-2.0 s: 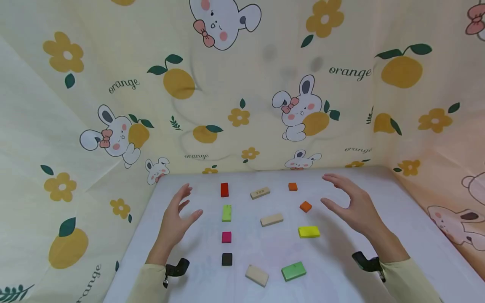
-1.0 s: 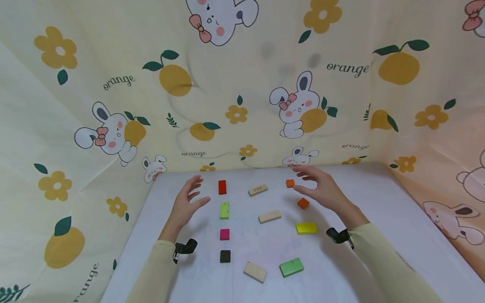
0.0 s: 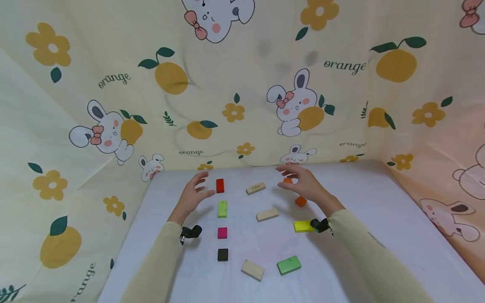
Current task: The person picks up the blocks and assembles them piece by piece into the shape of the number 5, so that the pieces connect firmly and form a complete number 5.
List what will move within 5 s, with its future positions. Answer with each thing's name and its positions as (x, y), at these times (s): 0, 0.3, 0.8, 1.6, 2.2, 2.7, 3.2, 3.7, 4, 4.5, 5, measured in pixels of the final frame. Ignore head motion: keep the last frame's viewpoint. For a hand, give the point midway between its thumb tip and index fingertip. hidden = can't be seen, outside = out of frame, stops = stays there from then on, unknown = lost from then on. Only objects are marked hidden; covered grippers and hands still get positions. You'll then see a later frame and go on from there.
red rectangular block: (220, 185) (220, 185) (220, 185) (220, 185) (220, 184) (220, 184) (222, 183) (235, 184) (241, 185) (244, 190) (245, 190)
left hand: (216, 180) (219, 180) (220, 182) (226, 184) (226, 184) (226, 185) (229, 184) (242, 184) (249, 187) (252, 190) (252, 191)
right hand: (281, 177) (277, 178) (271, 181) (266, 183) (263, 184) (264, 186) (265, 186) (266, 181) (266, 181) (266, 186) (266, 187)

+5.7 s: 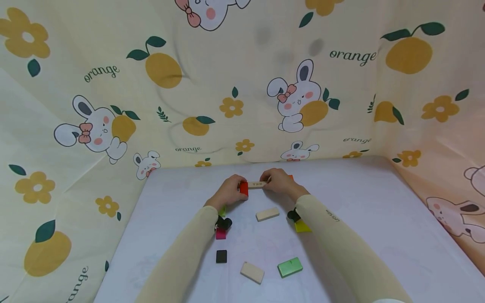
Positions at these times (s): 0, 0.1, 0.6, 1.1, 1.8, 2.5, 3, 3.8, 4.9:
orange square block: (291, 178) (291, 178) (291, 178) (290, 178) (289, 178) (288, 178) (282, 176) (273, 180) (271, 184)
left hand: (252, 189) (252, 188) (252, 188) (255, 184) (263, 192) stops
right hand: (266, 185) (266, 185) (266, 184) (276, 170) (293, 176) (291, 178) (285, 175) (275, 180) (273, 185)

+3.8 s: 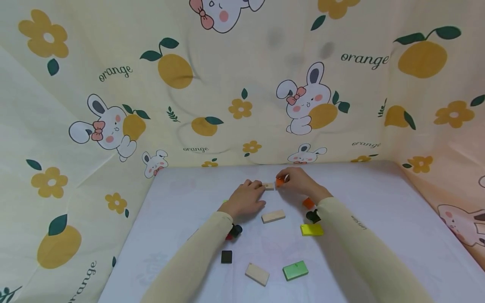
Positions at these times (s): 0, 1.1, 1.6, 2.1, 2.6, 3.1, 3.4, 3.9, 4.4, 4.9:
left hand: (270, 195) (270, 196) (270, 195) (270, 192) (270, 181) (240, 186) (234, 200) (234, 205) stops
right hand: (282, 182) (279, 187) (279, 187) (280, 183) (283, 177) (273, 175) (266, 180) (261, 189) stops

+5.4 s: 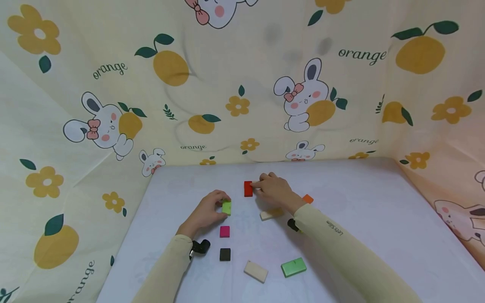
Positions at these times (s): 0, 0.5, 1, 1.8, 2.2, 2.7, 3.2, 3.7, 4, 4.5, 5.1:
lime green rectangular block: (227, 206) (230, 206) (238, 203) (247, 203) stops
left hand: (234, 208) (237, 207) (246, 203) (255, 203) stops
right hand: (259, 188) (259, 188) (258, 189) (259, 188) (259, 188) (258, 189) (260, 188) (260, 188) (260, 187) (263, 182) (271, 201)

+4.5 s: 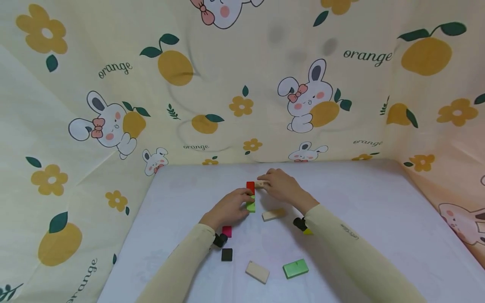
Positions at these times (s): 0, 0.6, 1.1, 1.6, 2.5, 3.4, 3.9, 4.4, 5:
narrow plain wooden block: (272, 215) (272, 215) (268, 215) (268, 212) (261, 206) stops
right hand: (266, 182) (273, 201) (273, 214) (273, 213) (267, 206) (265, 208) (265, 209) (266, 208) (267, 204)

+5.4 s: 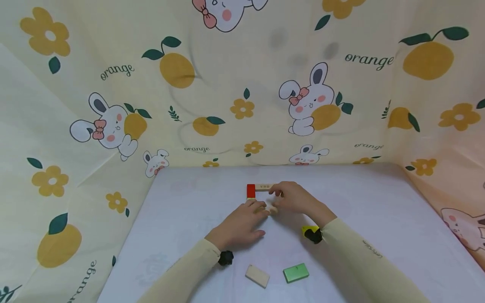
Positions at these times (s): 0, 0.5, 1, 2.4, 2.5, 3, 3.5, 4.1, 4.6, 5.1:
orange square block: (310, 204) (310, 204) (310, 204) (304, 198) (301, 198) (291, 200) (283, 208) stops
right hand: (277, 198) (298, 189) (313, 200) (306, 198) (304, 198) (294, 201) (286, 208) (284, 212) stops

